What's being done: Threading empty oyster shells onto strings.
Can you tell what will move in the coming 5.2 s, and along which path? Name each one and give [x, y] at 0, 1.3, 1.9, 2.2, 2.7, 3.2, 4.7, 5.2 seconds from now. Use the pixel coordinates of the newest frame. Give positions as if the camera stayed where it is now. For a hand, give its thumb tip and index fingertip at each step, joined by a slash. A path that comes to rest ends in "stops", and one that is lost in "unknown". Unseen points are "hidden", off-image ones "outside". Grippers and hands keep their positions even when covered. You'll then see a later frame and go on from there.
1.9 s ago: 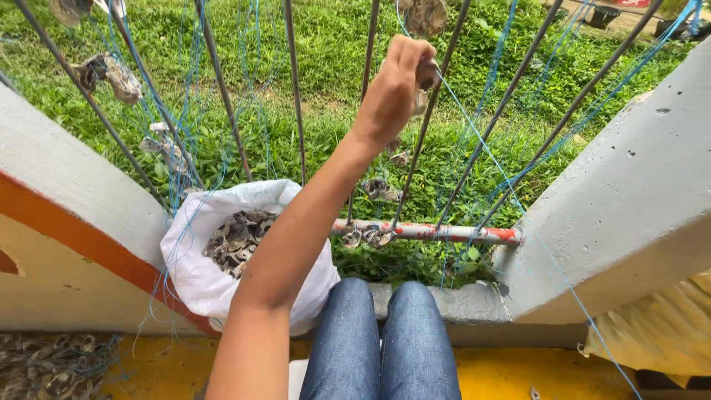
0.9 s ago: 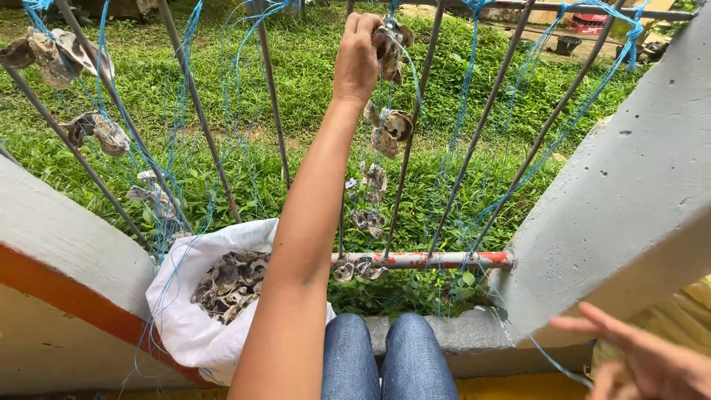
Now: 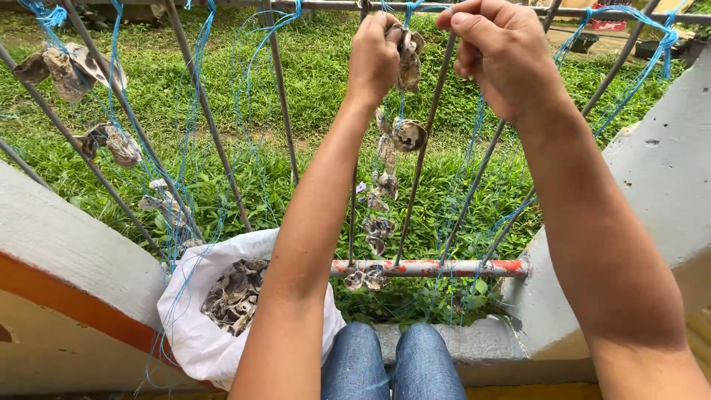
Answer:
blue string: [428, 6] [403, 17] [436, 57] [446, 127] [422, 191] [430, 199] [427, 209] [414, 236]
brownish oyster shell: [400, 40] [408, 37] [409, 39] [401, 47] [406, 54] [407, 52] hidden [389, 89]
right hand: [455, 17]/[448, 22] [408, 6]/[414, 12] [456, 74]/[447, 75] [480, 168]/[452, 155] [438, 366]/[433, 352] [451, 386]/[452, 380] [439, 392]/[438, 388] [432, 351]/[423, 331]

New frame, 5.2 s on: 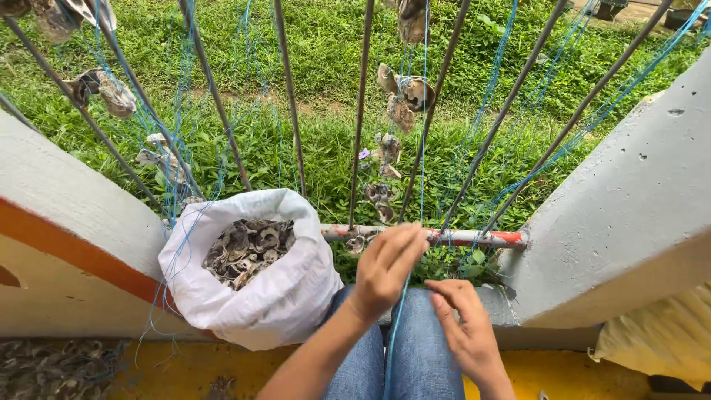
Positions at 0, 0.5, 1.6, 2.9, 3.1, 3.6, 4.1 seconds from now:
blue string: [422, 189] [409, 229] [421, 231] [625, 293] [635, 305] [610, 238] [596, 230]
gray and cream oyster shell: hidden hidden hidden [366, 281] [379, 295] [378, 303] [391, 312]
left hand: [423, 246]/[421, 229] [387, 372]/[385, 369] [247, 234]/[237, 233] [365, 284]/[370, 269] [376, 293]/[381, 287] [377, 300]/[381, 283] [371, 305]/[391, 293]
right hand: [432, 302]/[425, 284] [406, 320]/[394, 317] [410, 355]/[402, 352] [470, 316]/[470, 297] [455, 322]/[453, 312] [440, 334]/[435, 323] [450, 322]/[442, 312]

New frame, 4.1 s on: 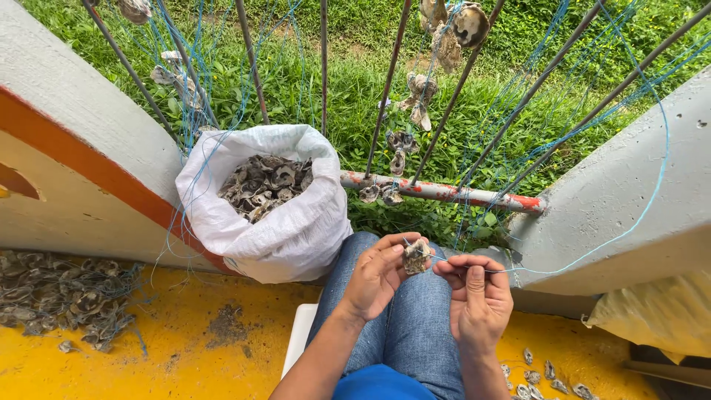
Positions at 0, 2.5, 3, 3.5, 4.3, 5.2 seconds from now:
blue string: [658, 189] hidden outside outside [463, 7] [465, 142]
gray and cream oyster shell: [417, 256] [467, 30] [455, 35] [459, 33] [459, 20] [456, 28]
left hand: [397, 247]/[418, 238] [452, 32]/[465, 12] [451, 30]/[452, 19] [455, 36]/[452, 22] [464, 30]/[460, 14] [455, 28]/[454, 20]

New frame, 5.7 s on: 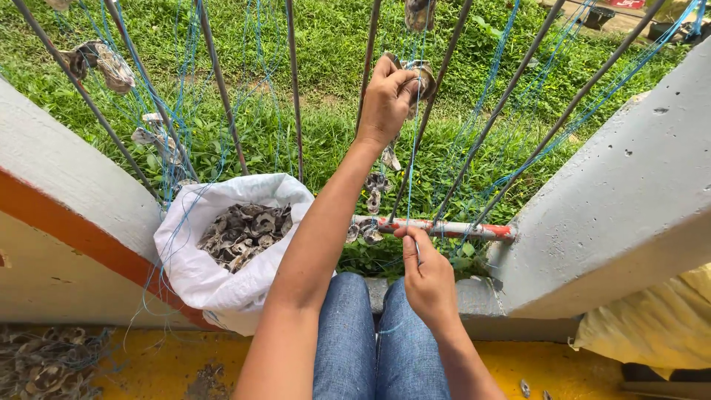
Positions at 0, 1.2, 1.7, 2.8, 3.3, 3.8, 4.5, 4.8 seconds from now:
blue string: [412, 167] [414, 155] [396, 177] [396, 232] [421, 217] [422, 208] stops
gray and cream oyster shell: [412, 89] [414, 79] [394, 98] stops
left hand: [416, 84]/[414, 76] [421, 76]/[419, 80] [396, 184]/[396, 191] [382, 328]/[384, 337] [304, 303]/[301, 315] [237, 239]/[237, 235] [249, 226]/[253, 218] [258, 220]/[253, 217]
right hand: [407, 238]/[401, 234] [414, 237]/[409, 232] [379, 260]/[388, 225] [403, 329]/[386, 304] [392, 355]/[384, 342] [393, 350]/[389, 343] stops

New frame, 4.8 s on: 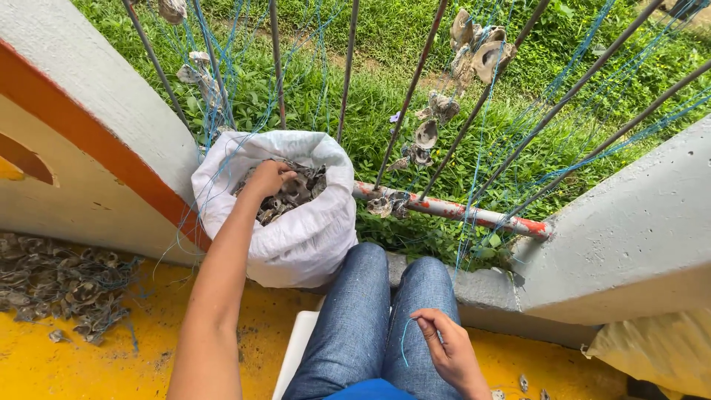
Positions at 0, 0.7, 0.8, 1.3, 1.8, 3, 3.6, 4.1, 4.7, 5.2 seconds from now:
blue string: [473, 189] [474, 188] [474, 190] [532, 161] [532, 175] [545, 175] [543, 176] [517, 187] [482, 195] [456, 238]
white oyster shell with dark spot: hidden hidden hidden [334, 176] [398, 212] [419, 236] [419, 239] [435, 258] [438, 258] [441, 179]
left hand: [295, 176]/[290, 172] [295, 175]/[300, 170] [295, 175]/[299, 173] [332, 176]/[339, 163] [373, 209]/[396, 185] [395, 219]/[432, 224] [394, 221]/[435, 222] [427, 250]/[446, 240] [445, 269]/[443, 234] [439, 191]/[448, 162]
right hand: [420, 323]/[416, 316] [420, 326]/[415, 319] [423, 326]/[418, 318] [453, 292]/[449, 281] [446, 265]/[448, 254] [466, 270]/[463, 281] [470, 266]/[468, 275] [437, 268]/[452, 234] [487, 324]/[477, 314] [474, 322]/[474, 309]

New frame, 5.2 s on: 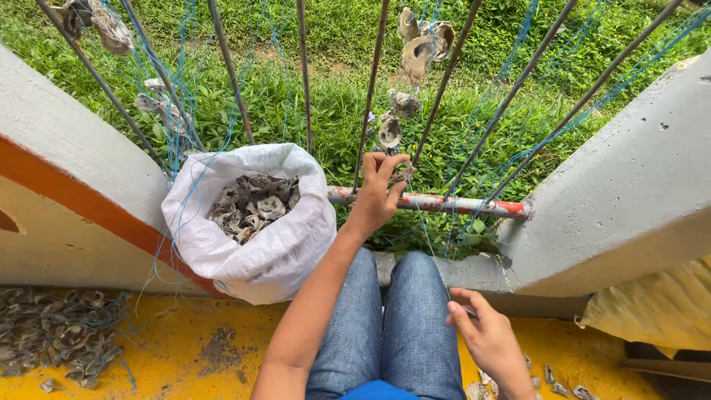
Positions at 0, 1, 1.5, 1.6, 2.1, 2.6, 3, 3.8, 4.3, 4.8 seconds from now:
blue string: [425, 228] [416, 218] [415, 220] [416, 219] [432, 162] [416, 143] [418, 145] [424, 176] [407, 200] [409, 203]
white oyster shell with dark spot: [401, 173] [399, 160] [400, 159] [400, 156] [400, 159] [401, 154] [400, 156] [401, 150] [399, 156] [409, 168]
left hand: [402, 185]/[405, 156] [401, 165]/[400, 152] [400, 163]/[399, 150] [399, 162]/[399, 148] [399, 161]/[404, 151] [404, 159]/[406, 150] [405, 160]/[400, 154] [407, 155]/[400, 147] [407, 160]/[402, 154] [409, 166]/[408, 157]
right hand: [452, 307]/[453, 294] [436, 323]/[429, 314] [434, 319]/[429, 310] [437, 317]/[432, 307] [458, 173]/[460, 167] [432, 121]/[426, 123] [424, 147]/[425, 139] [471, 232]/[456, 241] [424, 255]/[420, 271] [401, 262]/[398, 275]

